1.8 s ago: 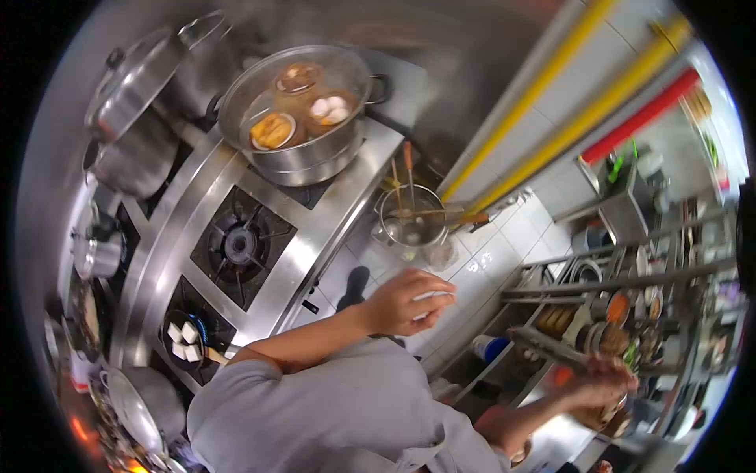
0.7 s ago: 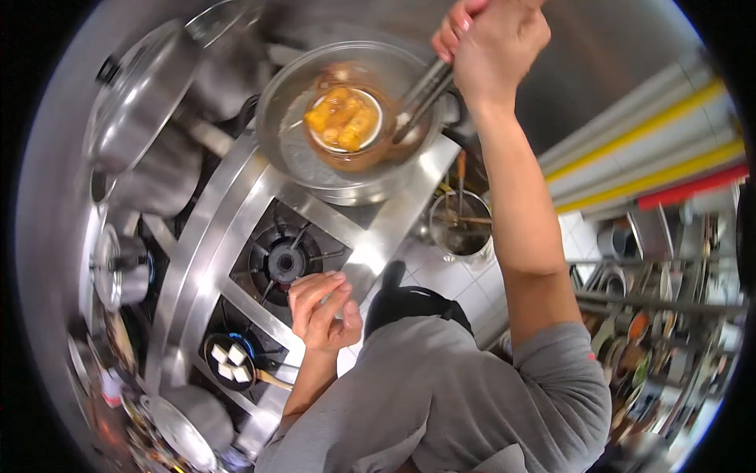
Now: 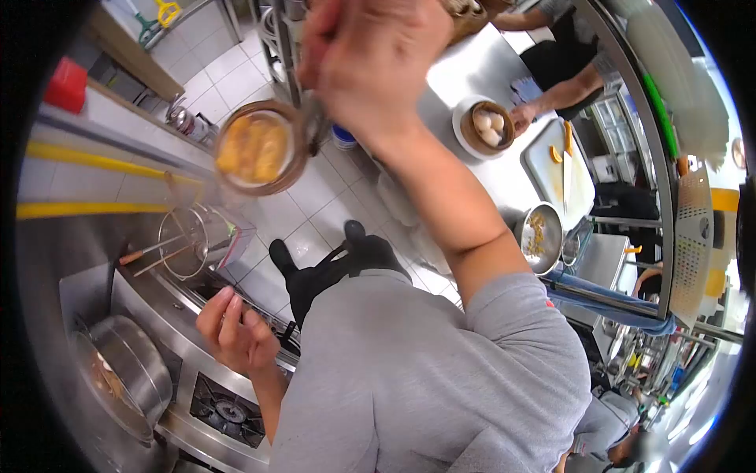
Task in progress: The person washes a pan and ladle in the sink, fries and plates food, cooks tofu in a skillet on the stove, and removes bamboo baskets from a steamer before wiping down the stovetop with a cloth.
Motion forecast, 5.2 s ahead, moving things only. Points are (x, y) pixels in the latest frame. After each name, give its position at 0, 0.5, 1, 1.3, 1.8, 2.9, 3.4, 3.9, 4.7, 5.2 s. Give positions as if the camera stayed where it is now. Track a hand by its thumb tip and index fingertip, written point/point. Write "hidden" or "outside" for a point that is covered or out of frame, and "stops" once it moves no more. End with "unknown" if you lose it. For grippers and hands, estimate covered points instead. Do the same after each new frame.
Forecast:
metal tongs: (317, 106) (525, 125) (395, 130) (54, 355) (68, 390) hidden hidden (470, 132) (481, 123) (59, 357)
bamboo basket of yellow rolls: (260, 148) (447, 126) (447, 126) (447, 126) (447, 126) (447, 126) (447, 126) (447, 126) hidden hidden
bamboo basket of white dumplings: (110, 365) (110, 365) (110, 365) (110, 365) (110, 365) (103, 382) (68, 367) (381, 154) (422, 107) hidden
left hand: (244, 311)/(233, 299) (345, 255)/(350, 230) (235, 309)/(222, 302) (153, 408)/(142, 410) (170, 458)/(171, 460) (156, 449)/(151, 451) (153, 440)/(143, 439) (263, 271)/(252, 254) (193, 321)/(180, 311) (134, 438)/(126, 440)
right hand: outside/(323, 13) (559, 104)/(541, 112) (478, 62)/(430, 74) unknown

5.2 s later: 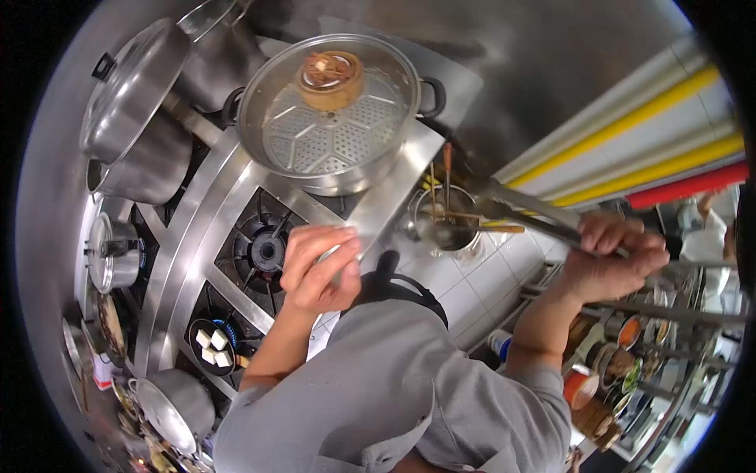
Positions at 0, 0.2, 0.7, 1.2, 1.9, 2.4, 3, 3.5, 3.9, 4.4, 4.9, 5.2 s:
metal tongs: (555, 221) (440, 45) (373, 26) (394, 52) (541, 181) (466, 194) (459, 217) (446, 216) (443, 226) hidden hidden hidden
bamboo basket of chicken feet: (330, 78) (330, 78) (330, 78) (344, 121) (342, 128) (342, 128) hidden hidden hidden hidden hidden hidden
domed steel steamer lid with black knob: (134, 89) (134, 89) (134, 89) (134, 89) (132, 98) (266, 56) (324, 79) stops
left hand: (354, 258)/(357, 246) (286, 260)/(278, 246) (247, 286)/(233, 275) (284, 231)/(274, 217) (105, 55)/(98, 60) outside (320, 28)/(320, 15) (368, 51)/(344, 8) (414, 391)/(388, 394) (438, 469)/outside (441, 469)/(437, 471) outside
right hand: (666, 262)/(633, 243) outside/(473, 5) outside outside/(414, 27) (610, 178)/(574, 173) (465, 171)/(467, 181) (454, 216)/(454, 215) (450, 215)/(452, 212) (427, 242)/(432, 242) (283, 387)/(292, 378) (283, 381)/(295, 373) (276, 367)/(284, 367)

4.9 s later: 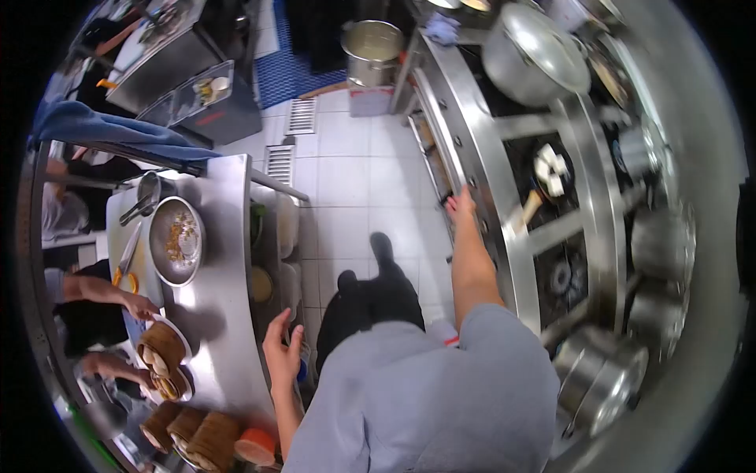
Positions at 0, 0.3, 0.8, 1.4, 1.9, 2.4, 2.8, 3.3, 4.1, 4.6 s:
light blue cloth: (442, 28) (442, 28) (442, 28) (442, 28) (438, 27) (462, 101) (471, 296) (600, 300) (517, 246) (528, 304)
left hand: (300, 328)/(289, 312) (322, 286)/(309, 273) (328, 276)/(316, 263) (280, 266)/(252, 237) (290, 233)/(280, 223) (324, 199)/(320, 184) (319, 288)/(314, 281) (368, 275)/(362, 267) (361, 284)/(356, 281) (334, 279)/(332, 273)
right hand: (469, 183)/(457, 193) (468, 174)/(457, 177) (459, 186)/(468, 183) (358, 161)/(360, 160) (435, 26)/(456, 16) (465, 113)/(477, 102) (496, 305)/(502, 295) (607, 300)/(608, 302) (518, 258)/(517, 255) (522, 303)/(537, 296)

